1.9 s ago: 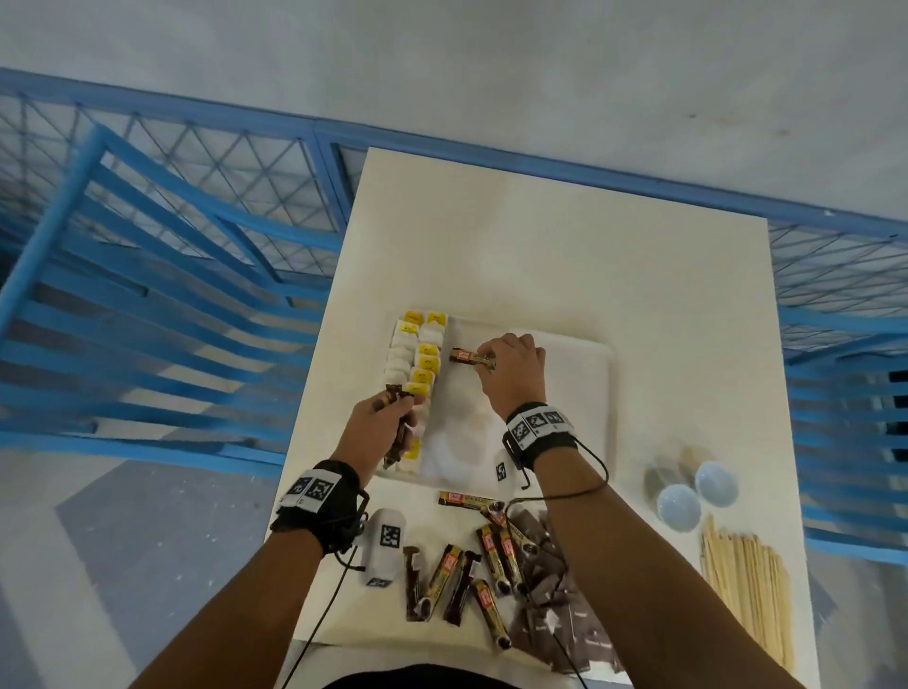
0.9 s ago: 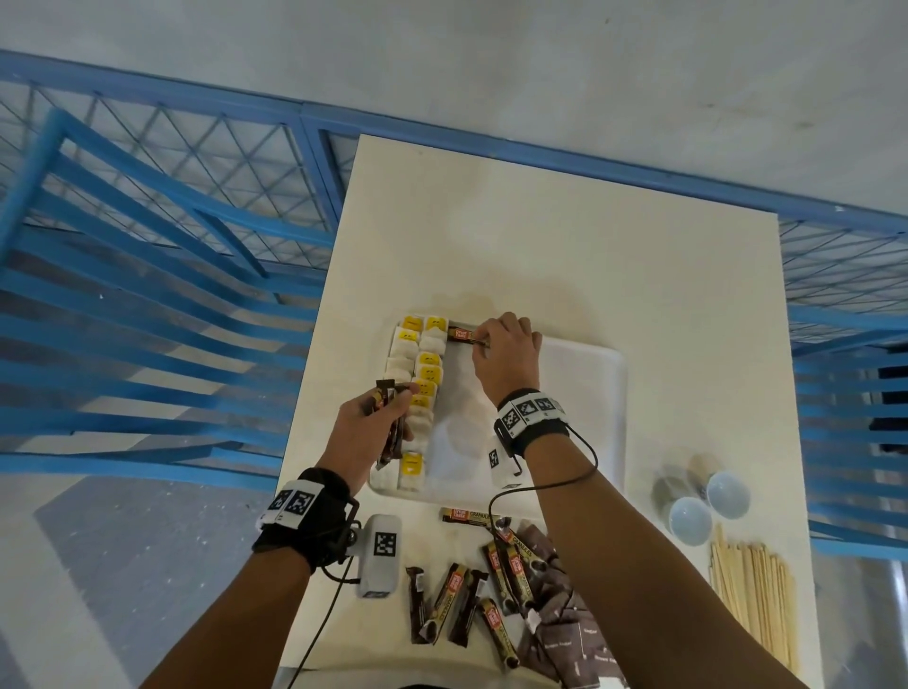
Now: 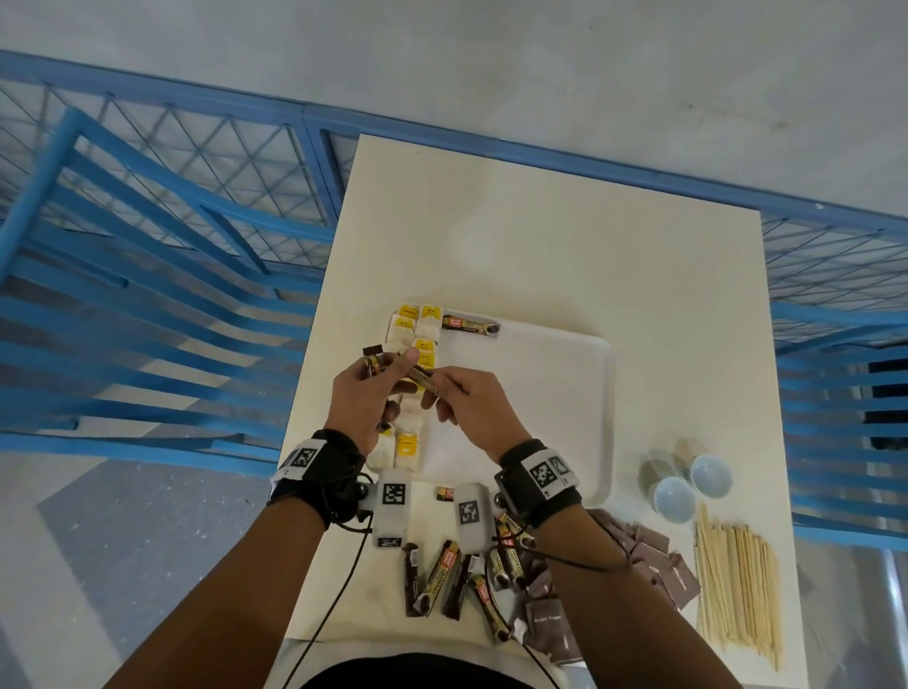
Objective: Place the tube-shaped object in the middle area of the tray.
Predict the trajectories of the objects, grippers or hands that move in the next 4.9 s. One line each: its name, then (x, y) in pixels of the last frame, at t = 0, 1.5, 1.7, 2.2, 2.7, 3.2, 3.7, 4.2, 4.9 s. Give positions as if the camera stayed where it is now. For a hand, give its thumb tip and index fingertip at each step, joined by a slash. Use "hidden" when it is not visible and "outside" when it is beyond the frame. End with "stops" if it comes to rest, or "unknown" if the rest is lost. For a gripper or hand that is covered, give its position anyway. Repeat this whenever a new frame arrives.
brown coffee stick sachet: (417, 376) (446, 373) (464, 360) (465, 357) (462, 339) (456, 334) (465, 337) stops
brown coffee stick sachet: hidden hidden hidden hidden (383, 400) (394, 391) (414, 385) (414, 373) (439, 376)
left hand: (412, 351)/(408, 362) (411, 350)/(416, 367) (408, 358)/(403, 385) (398, 370)/(395, 382) (383, 386)/(407, 375) (409, 378)/(416, 374) (435, 389)/(425, 391) (416, 373)/(412, 381) (406, 372)/(406, 379)
right hand: (442, 378)/(425, 386) (443, 377)/(444, 363) (465, 365)/(467, 354) (474, 366)/(474, 358) (472, 345)/(473, 342) (455, 348)/(455, 338) (425, 366)/(443, 376) (404, 404)/(413, 394) (431, 375)/(427, 367)

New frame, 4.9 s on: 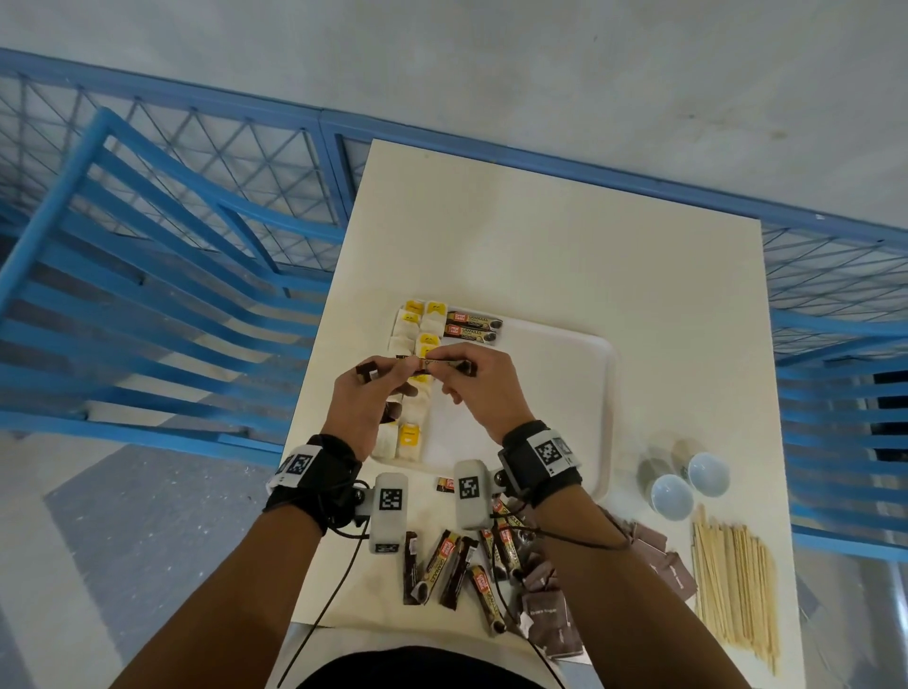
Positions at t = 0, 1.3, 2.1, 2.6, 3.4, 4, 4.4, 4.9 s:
brown coffee stick sachet: (443, 365) (440, 367) (465, 347) stops
brown coffee stick sachet: (372, 371) (376, 368) (391, 401) (403, 396) (423, 376) (423, 370) (416, 376) (437, 381)
left hand: (411, 360)/(410, 368) (406, 347)/(410, 362) (403, 392)/(409, 385) (414, 386)/(418, 379) (411, 386)/(415, 375) (424, 395)/(416, 379) (405, 373)/(407, 380) (401, 370)/(405, 377)
right hand: (435, 364)/(431, 356) (439, 373)/(444, 356) (468, 356)/(473, 344) (469, 353)/(474, 343) (440, 356)/(438, 358) (427, 369)/(426, 363) (419, 384)/(422, 365) (421, 388)/(424, 370)

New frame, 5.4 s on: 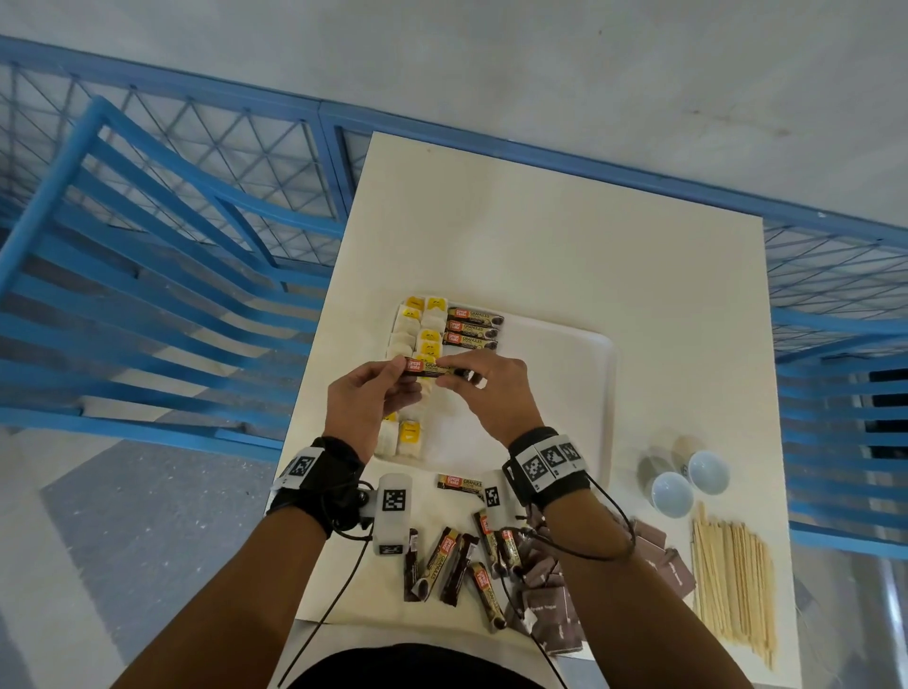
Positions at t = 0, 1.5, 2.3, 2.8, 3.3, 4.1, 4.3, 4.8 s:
brown coffee stick sachet: (437, 371) (464, 354) stops
brown coffee stick sachet: (487, 595) (487, 595) (487, 595) (475, 584) (466, 553) (449, 493) (446, 482) (442, 453)
brown coffee stick sachet: (458, 570) (458, 570) (458, 570) (458, 570) (452, 573) (404, 498) (385, 488) hidden
brown coffee stick sachet: (436, 563) (436, 563) (436, 563) (396, 549) (355, 535) hidden hidden hidden
left hand: (398, 363)/(406, 370) (429, 450)/(428, 456) (432, 545)/(407, 513) (426, 563)/(421, 536) (365, 555)/(378, 543) (394, 461)/(400, 469) (390, 444)/(401, 444) (426, 431)/(423, 442)
right hand: (440, 377)/(441, 361) (470, 363)/(473, 354) (475, 483)/(468, 479) (469, 583)/(475, 566) (449, 559)/(468, 536) (427, 496)/(428, 465) (440, 475)/(435, 447) (420, 462)/(434, 431)

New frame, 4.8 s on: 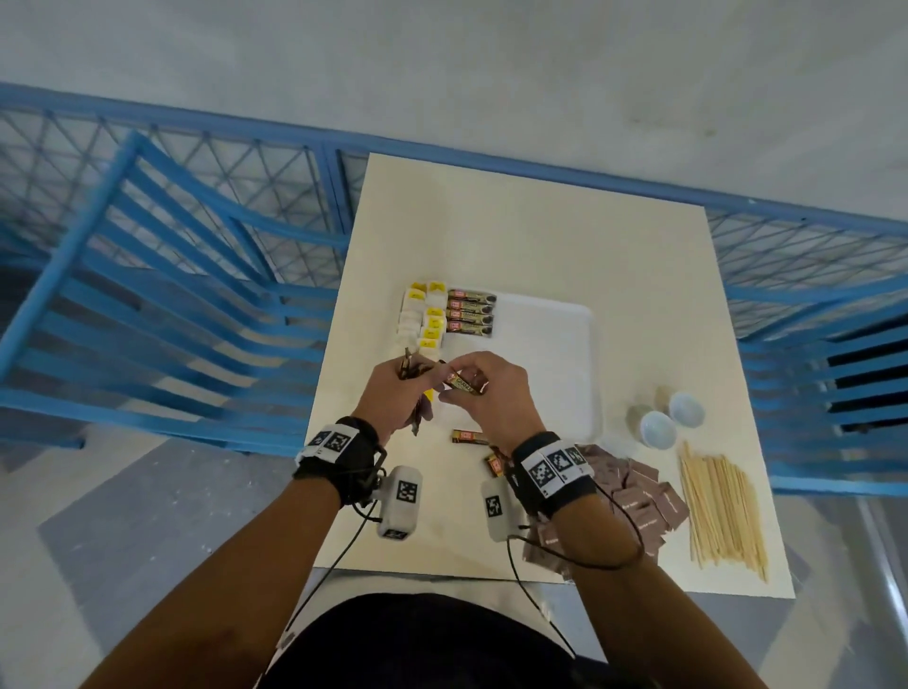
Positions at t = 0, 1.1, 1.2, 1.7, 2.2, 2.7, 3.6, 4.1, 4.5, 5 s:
brown coffee stick sachet: (460, 382) (480, 344) (478, 343) (467, 340) (460, 333) stops
brown coffee stick sachet: hidden hidden hidden hidden hidden hidden (425, 367) (438, 351) (458, 349) (456, 351)
left hand: (445, 367)/(442, 379) (447, 338)/(453, 350) (446, 336)/(452, 349) (421, 352)/(421, 347) (419, 354)/(424, 352) (422, 360)/(425, 356) (427, 350)/(430, 354) (429, 335)/(426, 347) (429, 332)/(431, 350) (424, 338)/(426, 352)
right hand: (441, 393)/(451, 368) (486, 340)/(485, 326) (469, 352)/(471, 330) (469, 344)/(467, 339) (466, 339)/(465, 333) (465, 340)/(465, 326) (471, 335)/(469, 328) (443, 351)/(443, 349) (452, 346)/(450, 334) (455, 354)/(453, 339)

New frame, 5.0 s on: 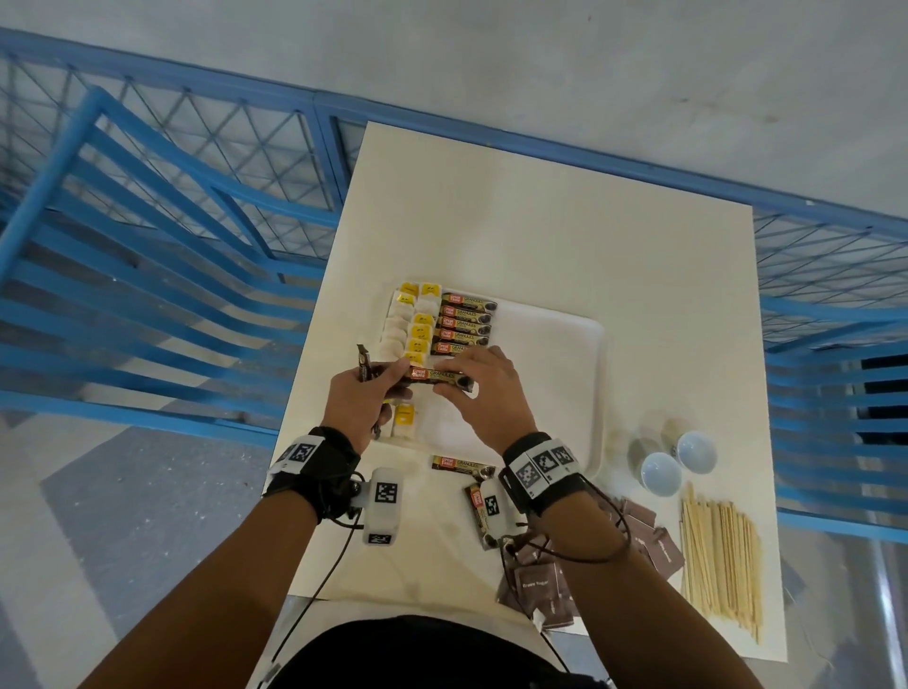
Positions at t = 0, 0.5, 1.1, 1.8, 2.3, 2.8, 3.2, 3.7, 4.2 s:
brown coffee stick sachet: (440, 376) (452, 369) (449, 362) stops
brown coffee stick sachet: hidden hidden hidden (394, 406) (405, 396) (430, 381) (429, 378) (453, 376) (450, 379)
brown coffee stick sachet: hidden hidden hidden (383, 375) (370, 366) (369, 369) (366, 366) (365, 368) (376, 381)
left hand: (403, 361)/(406, 374) (402, 379)/(401, 392) (405, 378)/(404, 389) (401, 384)/(411, 370) (398, 362)/(413, 373) (403, 364)/(409, 375) (397, 358)/(409, 370) (392, 362)/(401, 378) (404, 382)/(398, 403)
right hand: (437, 383)/(437, 364) (458, 378)/(461, 365) (457, 374)/(463, 360) (451, 367)/(451, 361) (409, 393)/(414, 388) (427, 381)/(428, 373) (425, 384)/(425, 370) (454, 382)/(459, 370) (454, 386)/(458, 377)

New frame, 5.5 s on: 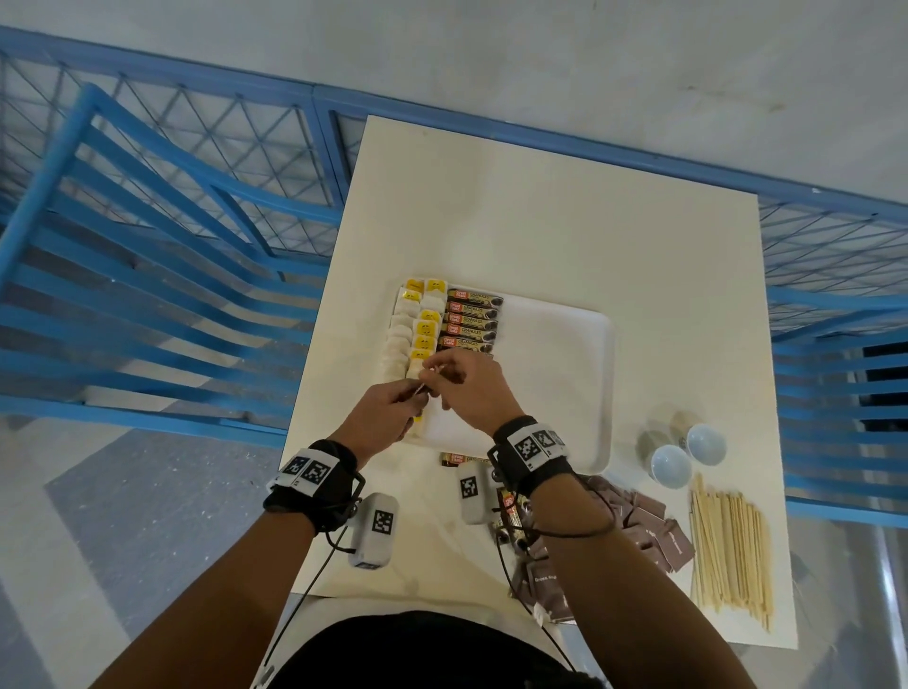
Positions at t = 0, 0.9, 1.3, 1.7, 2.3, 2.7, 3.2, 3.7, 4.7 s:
brown coffee stick sachet: (421, 389) (438, 381) (432, 390) (441, 384) (459, 389) stops
brown coffee stick sachet: (455, 460) (455, 460) (455, 460) (455, 460) (455, 460) (455, 460) (455, 460) (473, 470) (449, 488)
left hand: (420, 393)/(435, 394) (442, 415)/(438, 407) (409, 387)/(415, 393) (403, 383)/(412, 387) (415, 402)/(419, 412) (425, 434)/(422, 440) (425, 443)/(423, 449) (455, 466)/(461, 462) (445, 500)/(441, 473)
right hand: (426, 368)/(429, 366) (436, 372)/(432, 360) (444, 393)/(436, 379) (432, 389)/(433, 373) (462, 394)/(464, 385) (459, 395)/(464, 385) (455, 395)/(462, 380) (504, 443)/(498, 439) (503, 511)/(515, 490)

